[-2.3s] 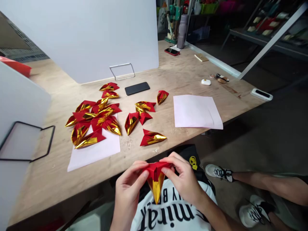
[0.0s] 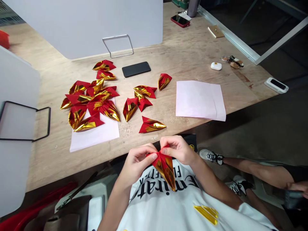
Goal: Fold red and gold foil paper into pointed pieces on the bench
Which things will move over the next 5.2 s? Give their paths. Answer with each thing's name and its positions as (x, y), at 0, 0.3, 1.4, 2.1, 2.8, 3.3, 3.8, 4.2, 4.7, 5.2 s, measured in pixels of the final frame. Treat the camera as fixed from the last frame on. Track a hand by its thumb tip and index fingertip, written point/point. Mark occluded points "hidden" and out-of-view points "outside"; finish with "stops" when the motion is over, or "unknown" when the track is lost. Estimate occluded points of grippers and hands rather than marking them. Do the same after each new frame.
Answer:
red and gold folded foil piece: (164, 167) (165, 167) (163, 143) (159, 139) (160, 140) (160, 139) (163, 134) (157, 128) (158, 130) (156, 127)
left hand: (160, 155)/(160, 160) (161, 154)/(160, 153) (152, 141)/(154, 141) (150, 142)/(154, 142) (150, 144)/(155, 143) (151, 141)/(154, 141) (147, 135)/(148, 127) (146, 130)/(149, 121) (145, 131)/(150, 124) (146, 134)/(151, 130)
right hand: (160, 152)/(165, 155) (161, 153)/(164, 154) (165, 136)/(162, 134) (160, 140)/(161, 136) (156, 140)/(161, 137) (157, 144)/(156, 132) (166, 132)/(161, 133) (162, 123)/(159, 125) (161, 125)/(157, 127) (160, 123)/(157, 125)

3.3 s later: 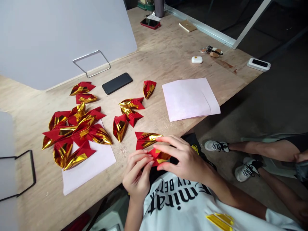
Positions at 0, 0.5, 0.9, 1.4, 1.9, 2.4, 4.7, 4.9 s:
red and gold folded foil piece: (159, 157) (160, 150) (154, 142) (155, 145) (152, 141) (149, 144) hidden (148, 144)
left hand: (150, 160)/(153, 161) (144, 154)/(142, 147) (142, 148)/(143, 137) (142, 149)/(145, 140) (144, 151)/(147, 146) (144, 149)/(145, 146) unknown
right hand: (157, 164)/(152, 151) (163, 147)/(158, 150) (157, 136)/(154, 139) (157, 139)/(153, 142) (155, 136)/(152, 139) (150, 138)/(148, 141) unknown

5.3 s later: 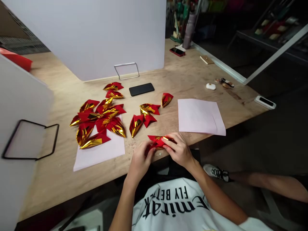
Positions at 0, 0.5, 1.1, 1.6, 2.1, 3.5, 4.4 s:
red and gold folded foil piece: (159, 142) (157, 142) (157, 143) (157, 143) (159, 141) (160, 142) (158, 130)
left hand: (154, 147)/(155, 143) (154, 146)/(152, 137) (154, 146)/(152, 135) (153, 145)/(154, 137) (152, 145)/(155, 138) (154, 146)/(154, 138) (160, 140)/(143, 127)
right hand: (165, 145)/(161, 140) (168, 141)/(162, 138) (168, 138)/(163, 139) (167, 143)/(164, 142) (165, 142)/(162, 143) (168, 139)/(164, 135) (163, 136)/(161, 127)

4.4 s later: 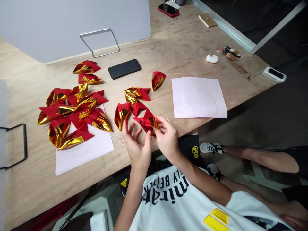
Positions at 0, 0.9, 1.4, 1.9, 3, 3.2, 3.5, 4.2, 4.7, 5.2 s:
red and gold folded foil piece: (149, 121) (145, 123) (145, 128) (146, 130) (145, 139) (148, 145) (152, 146) (149, 129) (142, 132) (139, 131)
red and gold folded foil piece: (143, 123) (143, 120) (143, 122) (144, 124) (145, 142) (150, 148) (156, 148) (153, 126) (150, 125) (148, 126)
left hand: (151, 132)/(128, 119) (148, 132)/(139, 123) (136, 130)/(137, 123) (136, 132)/(136, 128) (138, 138)/(141, 133) (138, 141)/(144, 136) (141, 142)/(149, 136) (138, 138)/(138, 129) (135, 137)/(126, 127) (132, 136)/(125, 127)
right hand: (156, 127)/(152, 117) (154, 123)/(150, 120) (150, 128)/(152, 112) (152, 130)/(151, 125) (151, 136)/(149, 136) (152, 138)/(151, 139) (153, 137)/(150, 128) (152, 137)/(150, 121) (153, 132)/(151, 121) (154, 131)/(151, 122)

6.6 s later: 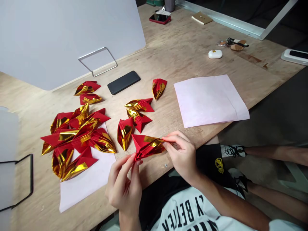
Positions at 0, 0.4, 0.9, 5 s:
red and gold folded foil piece: (146, 150) (146, 151) (146, 148) (213, 58)
red and gold folded foil piece: (148, 144) (149, 145) (152, 143) (176, 114)
right hand: (166, 141)/(161, 143) (169, 142)/(162, 142) (172, 141)/(168, 140) (202, 136)/(194, 128)

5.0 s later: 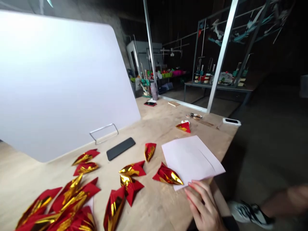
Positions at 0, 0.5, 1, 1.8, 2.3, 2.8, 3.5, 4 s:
red and gold folded foil piece: (167, 175) (168, 180) (169, 184) (164, 181) (164, 175) (170, 174) (163, 188) (163, 186)
red and gold folded foil piece: (165, 173) (165, 178) (165, 183) (158, 179) (153, 174) (150, 129) (165, 137) (165, 137)

